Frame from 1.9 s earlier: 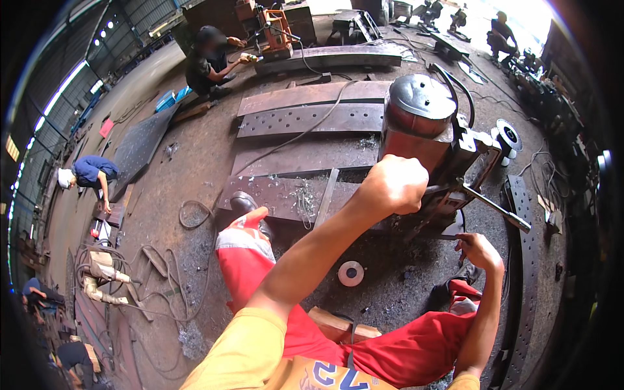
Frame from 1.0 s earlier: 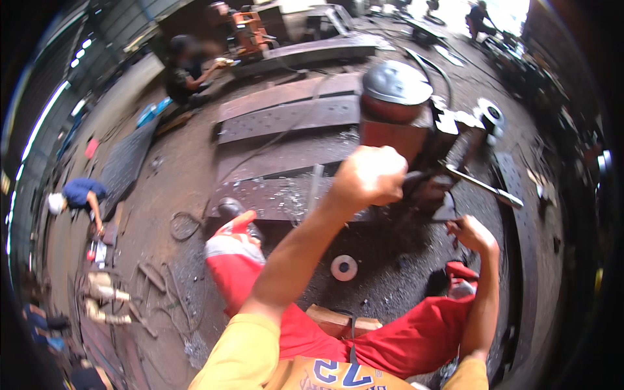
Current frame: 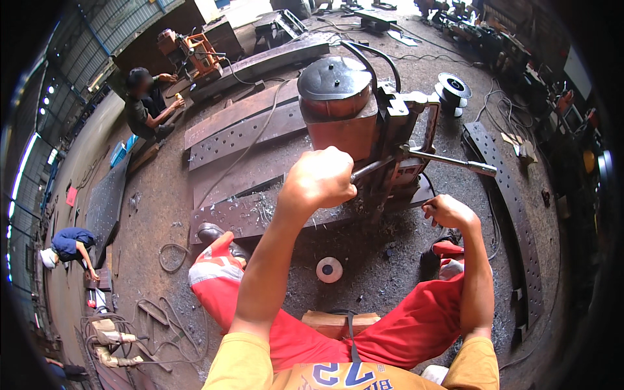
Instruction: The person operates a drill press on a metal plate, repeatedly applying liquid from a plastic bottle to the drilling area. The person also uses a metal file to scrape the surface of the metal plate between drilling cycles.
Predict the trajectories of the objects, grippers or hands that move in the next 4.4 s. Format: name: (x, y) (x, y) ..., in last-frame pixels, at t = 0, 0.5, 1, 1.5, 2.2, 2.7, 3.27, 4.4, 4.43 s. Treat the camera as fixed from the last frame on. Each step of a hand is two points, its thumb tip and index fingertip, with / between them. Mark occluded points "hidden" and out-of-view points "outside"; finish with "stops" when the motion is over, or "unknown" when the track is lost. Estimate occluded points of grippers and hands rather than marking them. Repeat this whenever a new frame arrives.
three-spoked drill press feed handle: (404, 152) (403, 151) (383, 162) (374, 161) (378, 161) (387, 161) (403, 155) stops
left hand: (346, 187)/(338, 176) (346, 187)/(338, 177) (345, 189)/(339, 180) (352, 189)/(348, 180) (354, 188)/(351, 183) (350, 186)/(347, 174) (341, 185)/(338, 173) (341, 192)/(335, 184) (340, 192)/(335, 184)
right hand: (426, 208)/(427, 214) (424, 211)/(424, 209) (357, 112)/(346, 87) (354, 100)/(335, 88) (346, 106)/(339, 91) (402, 148)/(392, 136) (326, 285)/(334, 252) (343, 239)/(330, 247) (343, 239)/(330, 247)

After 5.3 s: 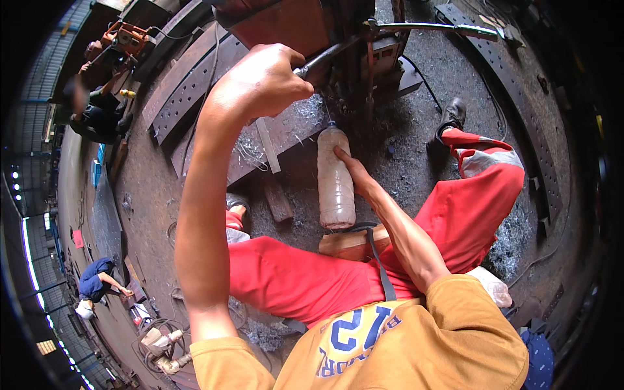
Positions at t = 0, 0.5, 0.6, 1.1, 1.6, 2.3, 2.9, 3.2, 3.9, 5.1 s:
left hand: (301, 84)/(294, 78) (302, 85)/(297, 79) (302, 85)/(297, 78) (304, 87)/(296, 78) (303, 86)/(295, 77) (304, 90)/(292, 64) (305, 92)/(294, 65) (305, 93)/(292, 62) (304, 87)/(295, 82) (305, 88)/(296, 82)

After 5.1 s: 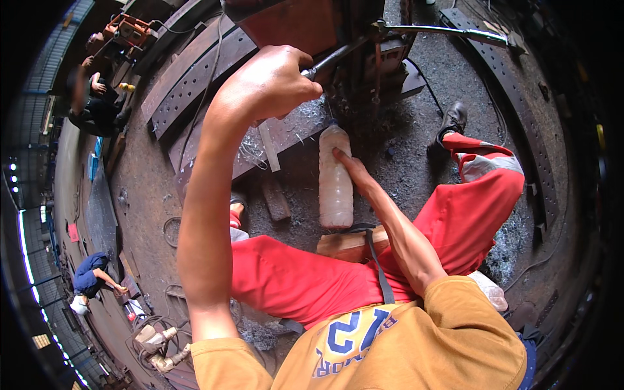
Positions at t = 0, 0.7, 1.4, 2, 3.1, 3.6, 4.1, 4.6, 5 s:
translucent plastic bottle with blue cap: (335, 176) (335, 166) (324, 188) stops
left hand: (312, 86)/(303, 79) (312, 89)/(301, 85) (312, 90)/(303, 64) (316, 90)/(306, 59) (312, 90)/(306, 68) (316, 88)/(308, 64) (310, 85)/(301, 65) (310, 88)/(302, 71) (310, 88)/(301, 73)
right hand: (336, 150)/(331, 162) (329, 161)/(340, 148) (328, 201)/(330, 174) (536, 299)/(491, 307) (540, 360)/(521, 368) unknown

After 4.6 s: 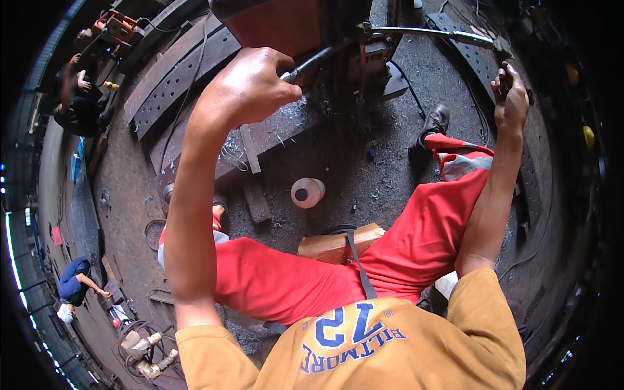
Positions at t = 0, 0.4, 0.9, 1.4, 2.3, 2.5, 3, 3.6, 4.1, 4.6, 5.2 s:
left hand: (292, 86)/(285, 69) (292, 87)/(284, 72) (292, 87)/(283, 69) (291, 86)/(281, 67) (290, 88)/(282, 70) (292, 90)/(284, 72) (291, 90)/(280, 71) (258, 51)/(252, 46) (530, 11)/outside (376, 136)/(375, 121) (262, 142)/(254, 143)
right hand: (511, 68)/(503, 62) (512, 69)/(504, 64) (512, 70)/(504, 65) (511, 69)/(503, 64) (511, 69)/(502, 64) (511, 69)/(503, 64) (510, 69)/(502, 65) (474, 52)/(482, 30) (439, 112)/(434, 95) (514, 57)/(519, 31) (429, 60)/(432, 59)

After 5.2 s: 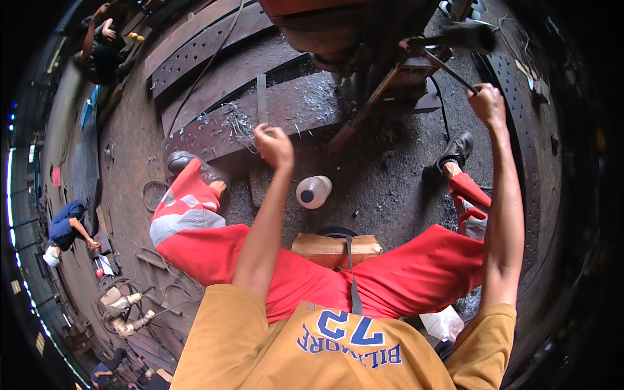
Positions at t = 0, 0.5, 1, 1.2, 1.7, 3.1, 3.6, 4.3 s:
flat metal file: (262, 107) (270, 111) (294, 111) (320, 125) (299, 124) (304, 120) (302, 122) (322, 122)
three-spoked drill press feed handle: (411, 47) (426, 56) (427, 56) (422, 54) (402, 51) (412, 53) (413, 54) (423, 59)
left hand: (279, 128)/(271, 127) (272, 139)/(267, 144) (291, 156)/(294, 145) (300, 172)/(307, 161) (285, 165)/(289, 159) (289, 159)/(292, 153) (289, 159)/(291, 154) (301, 147)/(297, 148)
right hand: (471, 90)/(473, 89) (452, 91)/(459, 98) (454, 92)/(458, 98) (455, 94)/(456, 96) (424, 92)/(463, 83) (410, 79)/(465, 82) (425, 86)/(462, 83) (455, 90)/(467, 88)

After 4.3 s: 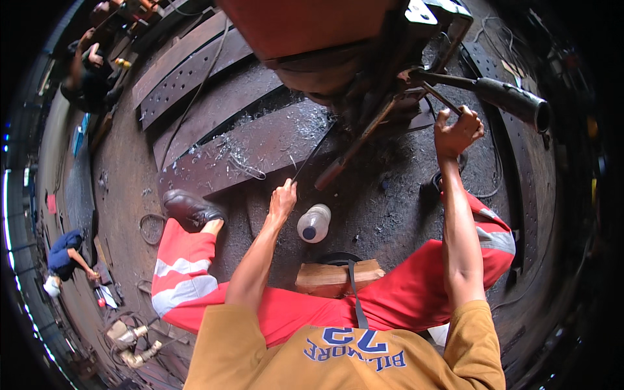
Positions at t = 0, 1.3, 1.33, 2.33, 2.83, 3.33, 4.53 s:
flat metal file: (313, 153) (309, 161) (304, 152) (311, 153) (259, 120) (306, 157) (283, 140)
three-spoked drill press feed handle: (412, 76) (398, 74) (397, 73) (401, 72) (402, 72) (402, 72) (408, 72)
left hand: (294, 178)/(290, 179) (290, 184)/(287, 186) (289, 182)/(286, 185) (289, 183)/(283, 185) (258, 155)/(253, 159) (282, 178)/(276, 178) (282, 170)/(283, 178)

